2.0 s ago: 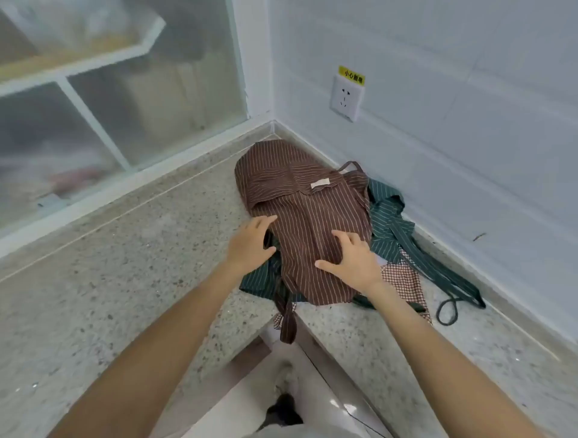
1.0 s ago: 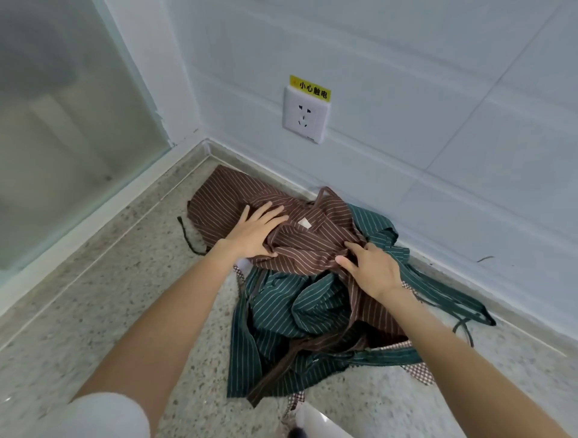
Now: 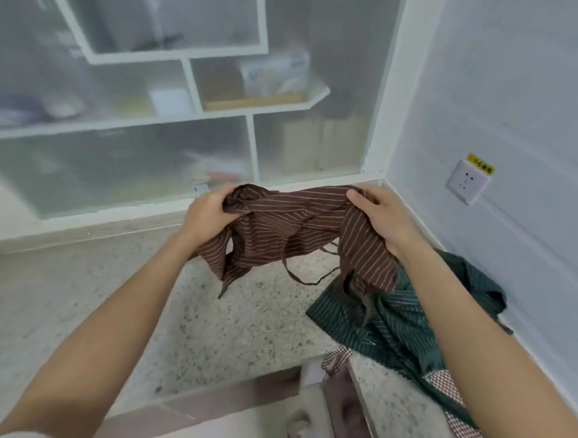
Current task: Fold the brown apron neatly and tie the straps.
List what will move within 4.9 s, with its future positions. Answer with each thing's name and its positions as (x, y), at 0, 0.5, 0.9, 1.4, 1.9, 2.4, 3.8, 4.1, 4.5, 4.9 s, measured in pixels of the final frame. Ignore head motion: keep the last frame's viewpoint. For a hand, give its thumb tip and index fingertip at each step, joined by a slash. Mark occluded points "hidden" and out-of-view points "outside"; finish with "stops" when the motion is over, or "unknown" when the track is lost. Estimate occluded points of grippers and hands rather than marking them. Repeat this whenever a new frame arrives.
brown striped apron: (294, 228) (131, 346) (103, 336) (97, 317) (99, 319) (103, 295) (110, 314) (100, 320) (109, 322) (118, 315)
left hand: (249, 210)/(246, 188) (72, 313)/(77, 307) (62, 305)/(51, 304) (82, 290)/(78, 273) (43, 325)/(53, 302) (40, 235)/(48, 228) (39, 385)/(39, 367) (34, 401)/(32, 374) (124, 393)/(127, 371) (177, 317)/(179, 303)
right hand: (347, 191)/(341, 196) (197, 257)/(194, 272) (171, 258)/(177, 266) (127, 295)/(132, 280) (130, 283)/(133, 284) (152, 204)/(155, 200) (141, 403)/(153, 360) (111, 435)/(129, 404) (204, 384)/(210, 362) (281, 262)/(270, 258)

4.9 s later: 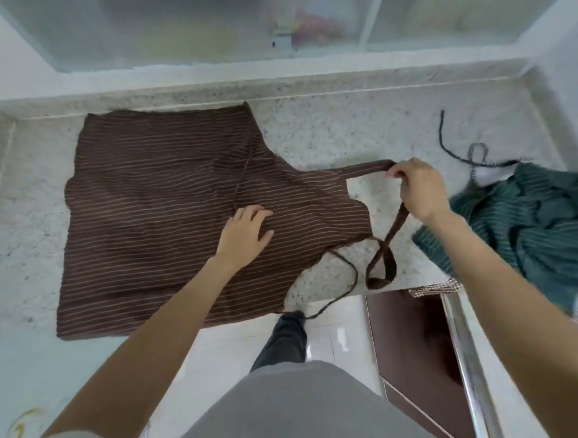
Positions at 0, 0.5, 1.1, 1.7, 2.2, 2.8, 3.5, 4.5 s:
brown striped apron: (203, 221) (216, 201) (221, 205) (213, 197) (218, 206) (210, 231) (201, 219) (180, 247)
left hand: (271, 230)/(268, 213) (331, 222)/(322, 181) (255, 188)/(241, 173) (342, 112)/(330, 107) (239, 230)/(230, 209) (211, 338)/(206, 314) (204, 310)/(188, 295) (96, 357)/(106, 344)
right hand: (412, 180)/(392, 170) (365, 232)/(366, 208) (326, 196)/(322, 174) (327, 191)/(325, 171) (303, 241)/(296, 237) (273, 296)/(274, 296) (260, 303)/(263, 288) (260, 321)/(247, 311)

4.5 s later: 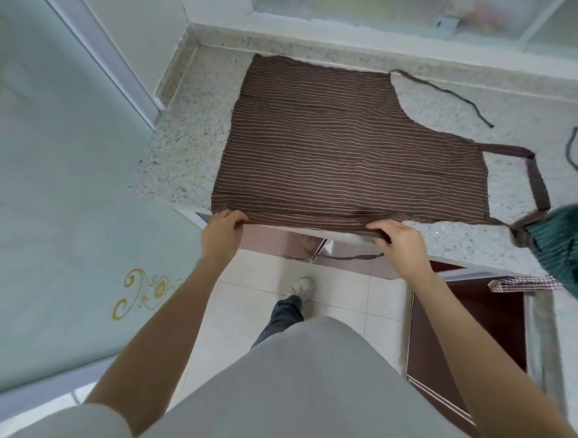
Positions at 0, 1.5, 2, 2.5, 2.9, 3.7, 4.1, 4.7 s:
brown striped apron: (334, 158) (329, 133) (329, 132) (326, 130) (332, 141) (348, 135) (359, 129) (358, 131)
left hand: (238, 226)/(246, 221) (256, 65)/(255, 66) (256, 68)/(252, 74) (288, 78)/(288, 76) (357, 142)/(354, 118) (387, 160)/(377, 135) (393, 139)/(392, 133) (412, 182)/(414, 158)
right hand: (376, 240)/(369, 228) (389, 74)/(393, 79) (380, 79)/(386, 84) (374, 90)/(383, 84) (434, 168)/(450, 153) (473, 159)/(477, 160) (477, 174)/(475, 162) (491, 165)/(475, 156)

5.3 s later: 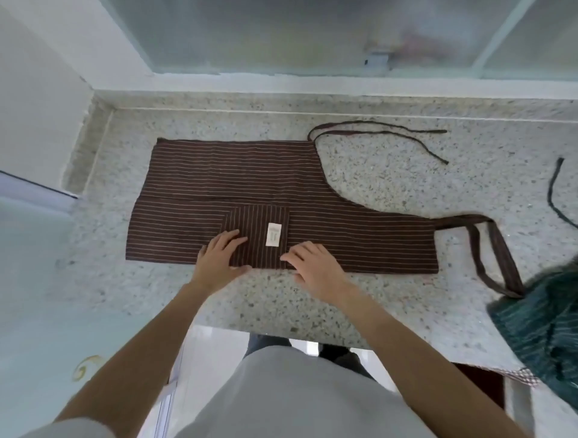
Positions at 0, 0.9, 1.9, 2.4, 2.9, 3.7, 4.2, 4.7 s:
brown striped apron: (266, 212) (226, 213) (262, 187) (263, 188) (269, 188) (262, 189) (262, 188) (330, 190)
left hand: (249, 265)/(245, 237) (165, 235)/(166, 235) (188, 155)/(185, 153) (263, 193)/(269, 169) (263, 202)/(268, 177) (142, 186)/(139, 192) (164, 159)/(161, 156) (375, 218)/(373, 205)
right hand: (298, 275)/(288, 259) (294, 252)/(295, 251) (305, 163)/(309, 161) (317, 181)/(329, 160) (320, 192)/(336, 177) (223, 204)/(240, 182) (262, 218)/(263, 203) (410, 233)/(408, 223)

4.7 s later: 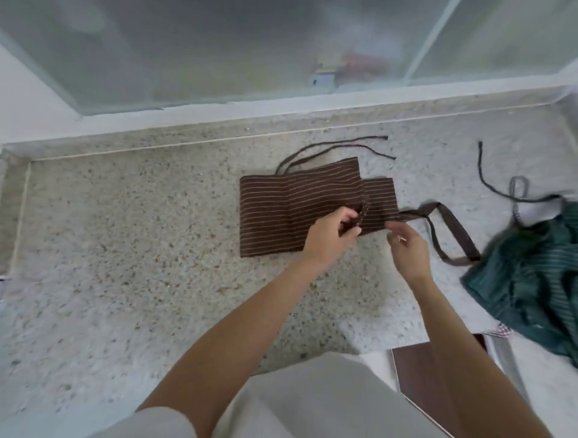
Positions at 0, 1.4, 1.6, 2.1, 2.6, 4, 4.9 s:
brown striped apron: (312, 210) (322, 219) (320, 218) (332, 230) (337, 231) (349, 220) (350, 227)
left hand: (361, 228)/(355, 215) (263, 256)/(268, 241) (262, 189)/(258, 175) (277, 283)/(276, 268) (292, 274)/(289, 271) (339, 248)/(335, 214) (327, 219)/(312, 218)
right hand: (390, 233)/(385, 223) (388, 198)/(395, 193) (360, 205)/(369, 194) (366, 236)/(370, 216) (366, 271)/(365, 240) (366, 268)/(370, 232) (377, 216)/(384, 206)

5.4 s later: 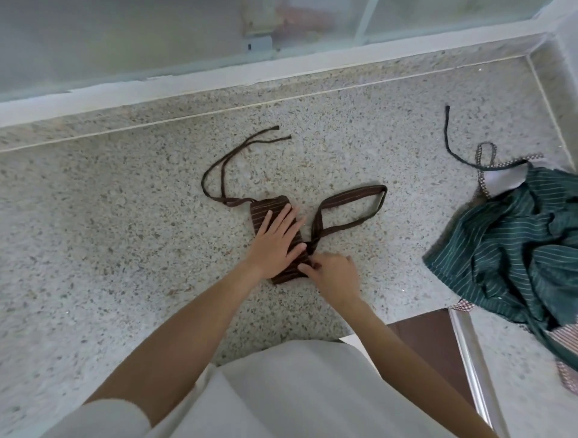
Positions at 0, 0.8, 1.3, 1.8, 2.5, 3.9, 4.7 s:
brown striped apron: (280, 239) (275, 234) (281, 267) (283, 240) (321, 208) (270, 284) (259, 213)
left hand: (304, 243)/(301, 214) (276, 253)/(266, 215) (279, 286)/(270, 260) (276, 253)/(262, 235) (245, 275)/(246, 270) (235, 270)/(226, 280) (247, 232)/(245, 230)
right hand: (301, 265)/(312, 268) (282, 253)/(282, 215) (293, 290)/(293, 256) (282, 255)/(289, 232) (315, 217)/(329, 213) (273, 288)/(282, 259) (265, 217)/(281, 192)

